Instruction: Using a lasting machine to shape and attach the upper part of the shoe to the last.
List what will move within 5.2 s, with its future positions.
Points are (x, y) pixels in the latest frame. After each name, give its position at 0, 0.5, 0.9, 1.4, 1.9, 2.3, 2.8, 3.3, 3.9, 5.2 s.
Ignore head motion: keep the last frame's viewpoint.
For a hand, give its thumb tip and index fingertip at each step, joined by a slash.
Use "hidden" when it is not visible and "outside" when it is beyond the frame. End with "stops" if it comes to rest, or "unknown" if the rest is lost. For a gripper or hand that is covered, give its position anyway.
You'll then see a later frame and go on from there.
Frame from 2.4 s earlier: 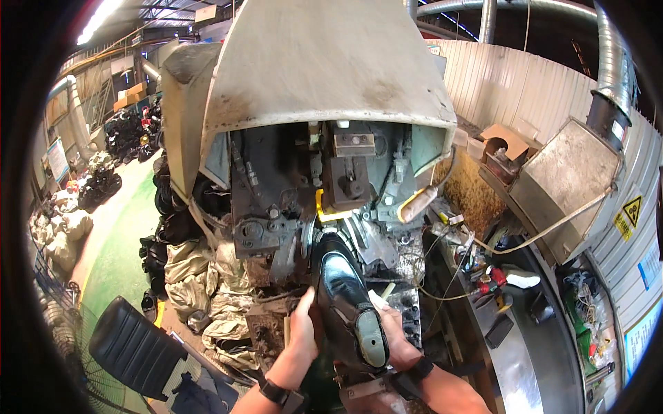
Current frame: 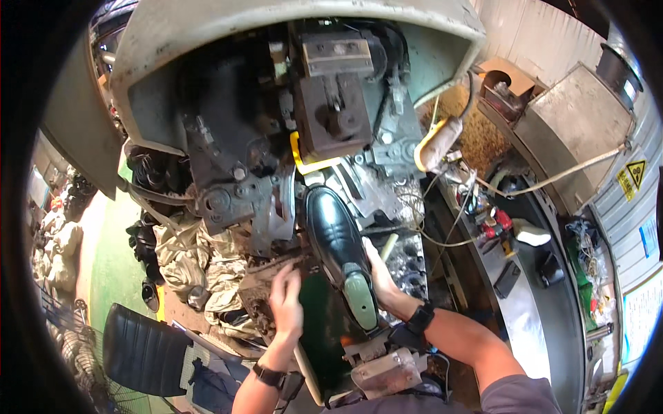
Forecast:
black leather shoe on green last: (340, 252) (339, 250) (348, 249) (328, 252) (350, 277) (357, 269) (384, 297) hidden hidden hidden
left hand: (283, 280)/(283, 272) (311, 251)/(341, 241) (333, 257)/(323, 251) (393, 280)/(351, 246) (384, 281)/(341, 252) (356, 285)/(313, 249) (450, 316)/(457, 286) (484, 300)/(481, 271) (482, 278)/(485, 266) unknown
right hand: (369, 244)/(351, 243) (370, 246)/(343, 247) (393, 247)/(380, 248) (486, 296)/(478, 295) (491, 344)/(490, 337) (508, 373)/(504, 372) (506, 377)/(515, 369) (499, 405)/(515, 397) (510, 396)/(509, 398) (524, 387)/(523, 389)

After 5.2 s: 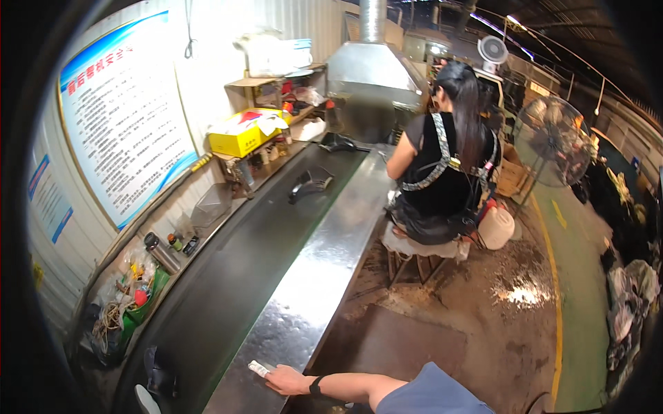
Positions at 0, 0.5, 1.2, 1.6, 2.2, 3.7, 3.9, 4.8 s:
black leather shoe on green last: hidden hidden (240, 376) (260, 226) stops
black leather shoe upper: (159, 371) (159, 371) (159, 371) (159, 371) (169, 358) (285, 337) (295, 365) (290, 397)
green shoe last with white insole: (147, 400) (147, 400) (147, 400) (147, 400) (147, 400) (237, 388) (239, 388) (284, 403)
right hand: (268, 383)/(271, 378) outside/(232, 409) (241, 339)/(248, 334) (259, 277)/(262, 277) (288, 383)/(297, 374) (312, 333)/(306, 338) (305, 367)/(302, 352) (307, 412)/(278, 387)

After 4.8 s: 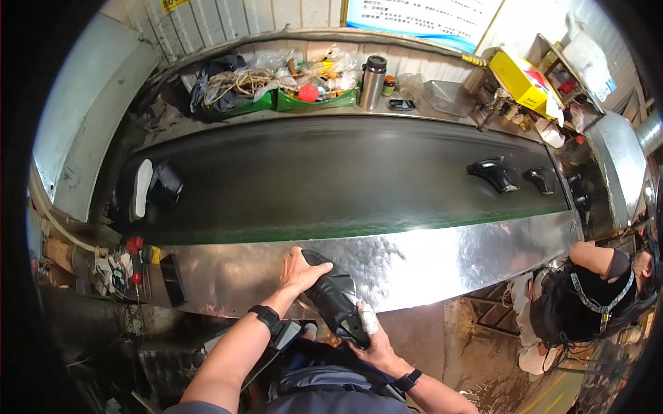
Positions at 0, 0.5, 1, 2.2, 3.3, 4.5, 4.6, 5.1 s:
black leather shoe upper: (333, 297) (302, 309) outside hidden outside outside outside hidden
green shoe last with white insole: (342, 316) (328, 338) outside outside outside outside outside hidden
left hand: (320, 257)/(301, 251) (289, 267)/(278, 271) (157, 377)/(162, 377) outside outside outside outside unknown
right hand: (349, 340)/(361, 305) (346, 360)/(348, 316) (217, 382)/(215, 372) outside outside (170, 342)/(170, 332) (176, 347)/(172, 335) (291, 332)/(293, 326)

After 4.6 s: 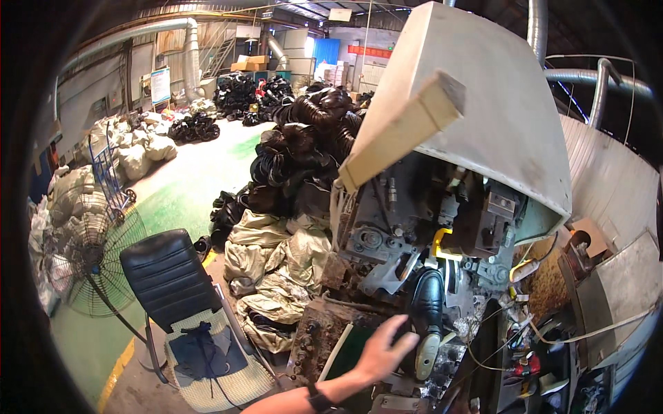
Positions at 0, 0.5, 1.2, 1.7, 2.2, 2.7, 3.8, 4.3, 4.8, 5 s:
left hand: (410, 341)/(399, 320) (424, 356)/(424, 322) unknown
right hand: (465, 402)/(472, 396) outside unknown

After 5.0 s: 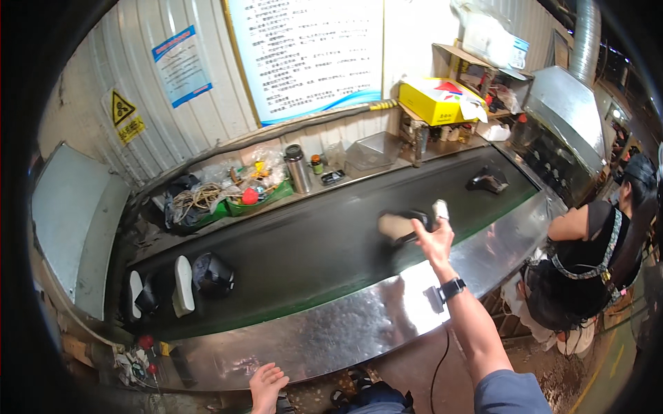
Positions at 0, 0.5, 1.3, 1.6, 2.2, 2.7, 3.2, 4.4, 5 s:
black leather shoe upper: (406, 226) (428, 211) (428, 211) (428, 211) (428, 211) (428, 211) (428, 211) hidden hidden
green shoe last with white insole: (398, 225) (421, 208) (421, 208) (421, 208) (421, 208) (421, 208) (421, 208) hidden hidden
black leather shoe upper: (212, 274) (212, 274) (295, 343) (301, 334) (307, 353) (290, 346) (299, 357) hidden hidden
green shoe last with white insole: (182, 286) (182, 286) (190, 279) (204, 305) (247, 341) (287, 368) (312, 381) hidden hidden
left hand: (288, 377)/(275, 364) (224, 304)/(212, 292) (205, 309)/(183, 291) (228, 333)/(223, 309) (264, 325)/(278, 329) (270, 309)/(270, 315) (297, 331)/(282, 330) unknown
right hand: (418, 223)/(431, 220) (316, 332)/(316, 338) (329, 368)/(350, 356) (346, 352)/(358, 341) (357, 365)/(364, 351) (311, 388)/(326, 347) (343, 397)/(331, 370) unknown

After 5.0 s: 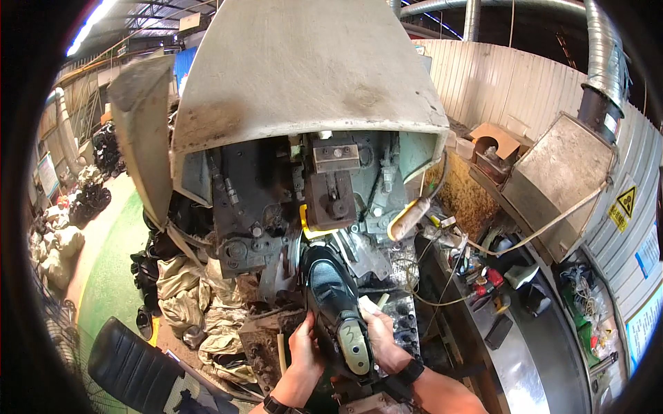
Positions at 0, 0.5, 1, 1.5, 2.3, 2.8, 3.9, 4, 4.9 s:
black leather shoe upper: (333, 297) (333, 304) (334, 305) (335, 297) (335, 297) (335, 297) (339, 310) (341, 308) (336, 310)
left hand: (309, 314)/(321, 317) (311, 313)/(319, 314) (308, 313)/(315, 317) (255, 339)/(250, 330) (270, 379)/(277, 386) (319, 336)/(299, 316) (337, 309)/(350, 311) (339, 312)/(348, 314) (322, 317)/(331, 304)
right hand: (359, 306)/(354, 304) (356, 305)/(353, 302) (355, 300)/(351, 299) (403, 306)/(400, 307) (447, 331)/(447, 331) (393, 329)/(396, 331) (390, 328)/(397, 335) stops

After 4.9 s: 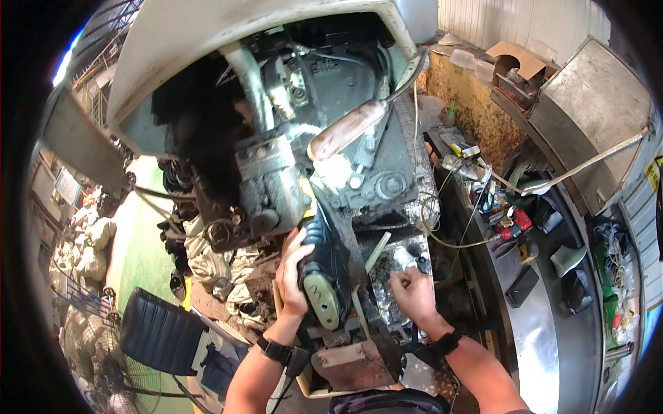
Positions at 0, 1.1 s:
black leather shoe upper: (321, 254) (332, 246)
green shoe last with white insole: (322, 297) (334, 288)
left hand: (298, 262)/(311, 247) (247, 307)/(254, 301)
right hand: (394, 275)/(402, 283) (311, 314)/(360, 269)

